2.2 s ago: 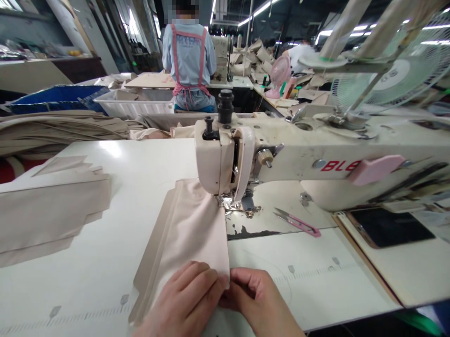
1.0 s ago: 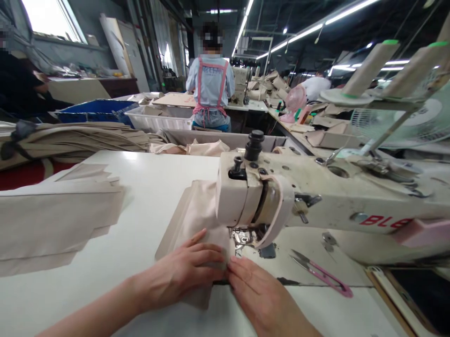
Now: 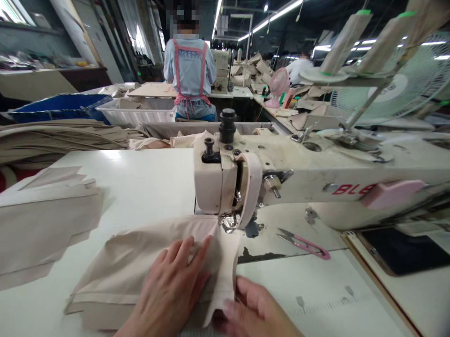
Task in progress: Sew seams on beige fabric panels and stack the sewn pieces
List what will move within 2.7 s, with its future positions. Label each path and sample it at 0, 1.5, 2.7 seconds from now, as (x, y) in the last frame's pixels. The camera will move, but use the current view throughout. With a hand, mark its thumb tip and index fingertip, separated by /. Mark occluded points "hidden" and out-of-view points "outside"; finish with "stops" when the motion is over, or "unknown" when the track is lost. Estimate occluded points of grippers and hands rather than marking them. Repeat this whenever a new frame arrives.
beige fabric panel: (158, 271) (144, 243) (146, 233)
left hand: (197, 268)/(210, 242) (216, 219)/(216, 222) (215, 238)/(223, 243)
right hand: (220, 301)/(205, 284) (228, 255)/(216, 244) (238, 269)/(216, 242)

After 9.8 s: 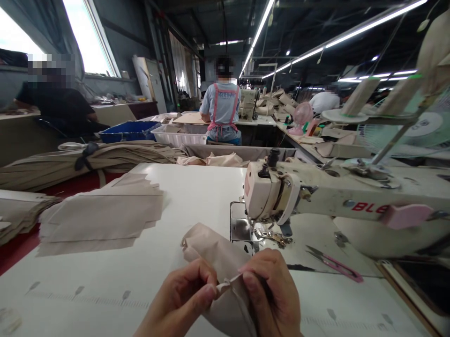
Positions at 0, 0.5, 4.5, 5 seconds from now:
beige fabric panel: (221, 276) (224, 279) hidden (195, 244)
left hand: (218, 283)/(211, 297) (209, 285)/(210, 285) unknown
right hand: (251, 276)/(241, 276) (258, 265)/(244, 277) (248, 281)/(247, 242) (243, 248)/(229, 263)

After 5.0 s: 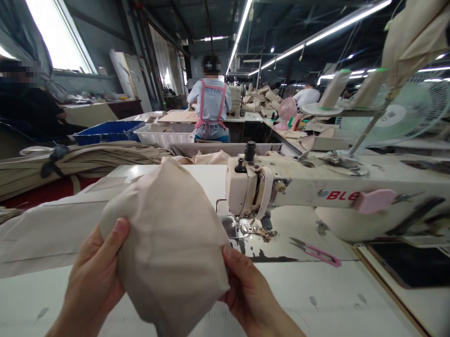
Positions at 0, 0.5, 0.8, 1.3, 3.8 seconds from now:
beige fabric panel: (169, 248) (220, 247) (220, 243) (207, 243) (205, 269)
left hand: (142, 218)/(143, 209) (206, 260)/(223, 239) (203, 264)/(214, 257) (193, 263)/(198, 261) (234, 235)/(230, 236)
right hand: (220, 247)/(207, 264) (231, 261)/(216, 259) (217, 275)/(211, 270) (226, 272)/(224, 273) unknown

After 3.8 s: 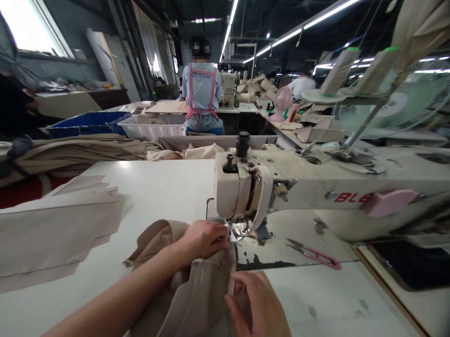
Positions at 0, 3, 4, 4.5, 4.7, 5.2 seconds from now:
beige fabric panel: hidden (17, 286) (21, 258) (107, 251) outside outside
left hand: (225, 241)/(220, 243) (76, 235)/(103, 218) (83, 225)/(99, 211) (72, 240)/(94, 227) unknown

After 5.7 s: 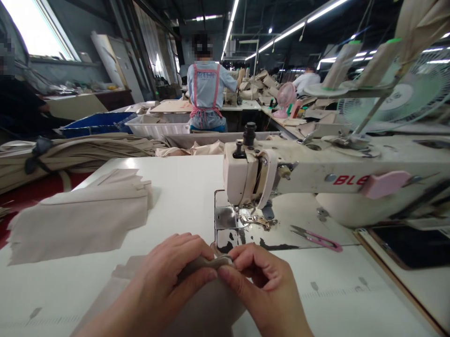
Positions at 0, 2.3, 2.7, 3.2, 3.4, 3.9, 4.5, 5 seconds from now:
beige fabric panel: (193, 301) (191, 238) (185, 244) (191, 239) (193, 240) (190, 241) (184, 240) (186, 220)
left hand: (215, 268)/(211, 273) (234, 219)/(232, 213) (241, 257)/(235, 249) (242, 255)/(250, 250) (246, 259)/(251, 253) (236, 258)/(250, 254) (232, 234)/(239, 225) (228, 209)/(226, 212)
right hand: (220, 270)/(234, 282) (244, 227)/(238, 233) (252, 240)/(243, 230) (244, 248)/(235, 257) (246, 249)/(241, 262) (275, 305)/(261, 275) (246, 257)/(238, 261) (248, 243)/(235, 230)

